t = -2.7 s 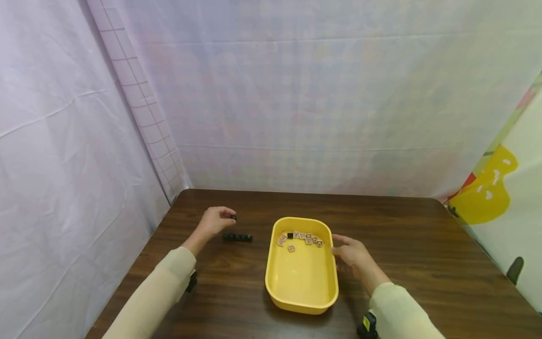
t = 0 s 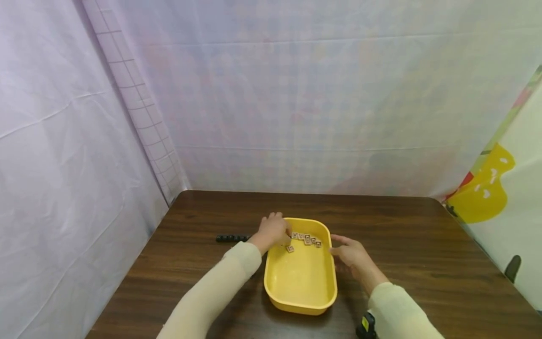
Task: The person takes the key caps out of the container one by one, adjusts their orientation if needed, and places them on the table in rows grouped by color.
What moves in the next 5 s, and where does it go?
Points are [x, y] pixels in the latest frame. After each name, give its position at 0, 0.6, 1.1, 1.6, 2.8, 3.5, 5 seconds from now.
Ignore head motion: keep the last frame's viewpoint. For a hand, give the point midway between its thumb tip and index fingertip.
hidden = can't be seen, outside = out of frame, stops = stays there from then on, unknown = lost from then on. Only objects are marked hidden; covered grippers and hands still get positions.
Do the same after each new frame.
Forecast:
black keycap: [290, 235] [290, 238] [288, 219] [278, 219] hidden [210, 228] hidden
left hand: [298, 236] [299, 237] [298, 219] [288, 219] [269, 210] [222, 226] [259, 223]

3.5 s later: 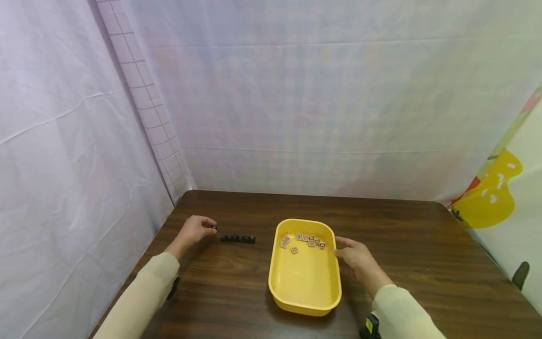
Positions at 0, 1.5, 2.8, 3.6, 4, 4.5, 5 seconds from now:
black keycap: [214, 227] hidden [217, 237] stops
white keycap: [294, 250] [294, 250] hidden [294, 234] [288, 231] [270, 229] [253, 235]
left hand: [226, 226] [263, 223] [303, 247] [303, 234] [298, 229] [281, 228] [264, 233]

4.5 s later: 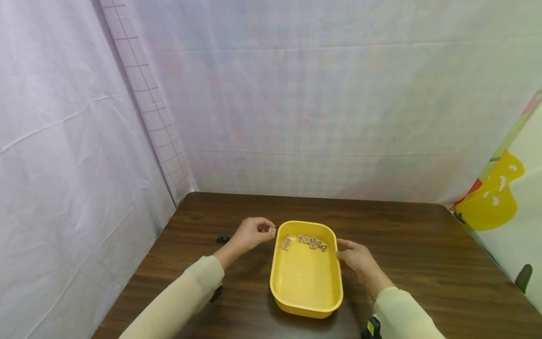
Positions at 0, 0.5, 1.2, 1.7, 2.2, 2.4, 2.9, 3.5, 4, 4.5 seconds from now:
white keycap: [272, 231] [254, 237] [246, 255] [247, 256] [249, 255] [251, 254] [251, 256] hidden hidden hidden
left hand: [283, 229] [266, 234] [258, 256] [256, 257] [257, 254] [259, 253] [262, 257] [262, 248] [292, 234] [297, 239]

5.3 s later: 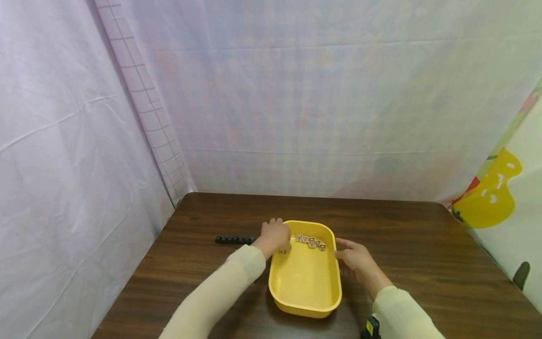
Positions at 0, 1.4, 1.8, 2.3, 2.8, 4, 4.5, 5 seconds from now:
white keycap: hidden [286, 223] [269, 220] [240, 247] [242, 256] hidden hidden hidden
white keycap: [283, 251] [283, 251] [283, 251] [283, 251] [283, 251] [283, 251] [282, 242] [281, 235]
left hand: [295, 244] [297, 223] [280, 219] [251, 244] [251, 254] [295, 243] [296, 246] [299, 248]

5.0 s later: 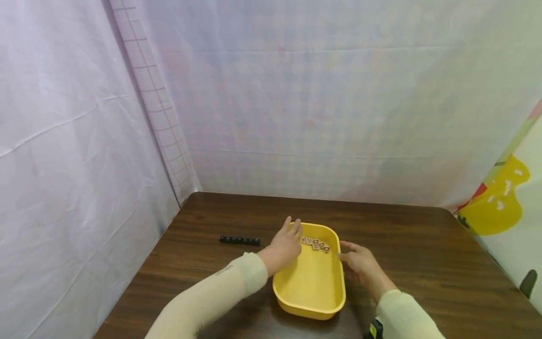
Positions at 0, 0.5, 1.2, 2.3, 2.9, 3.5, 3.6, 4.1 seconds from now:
white keycap: [286, 238] [285, 229] [239, 251] [241, 257] stops
left hand: [302, 249] [296, 230] [247, 251] [252, 249] [290, 233] [311, 234] [310, 237] [312, 242]

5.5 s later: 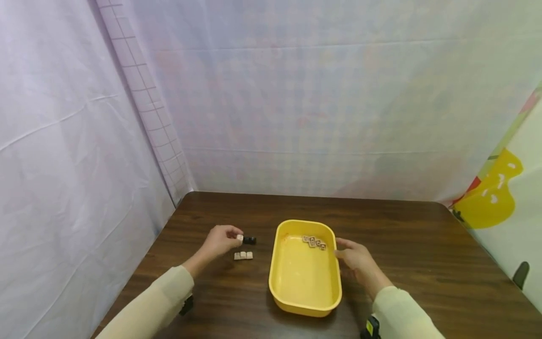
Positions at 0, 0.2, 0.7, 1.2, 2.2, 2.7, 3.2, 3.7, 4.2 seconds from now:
white keycap: [240, 237] [230, 245] [230, 256] [231, 255] [231, 256] [231, 256] [231, 256] [231, 256] hidden
white keycap: [306, 239] [306, 239] [306, 239] [306, 239] [306, 239] [307, 243] [309, 246] [310, 249] [305, 237]
left hand: [251, 237] [241, 245] [239, 255] [241, 253] [305, 231] [318, 239] [317, 248] [320, 253] [315, 238]

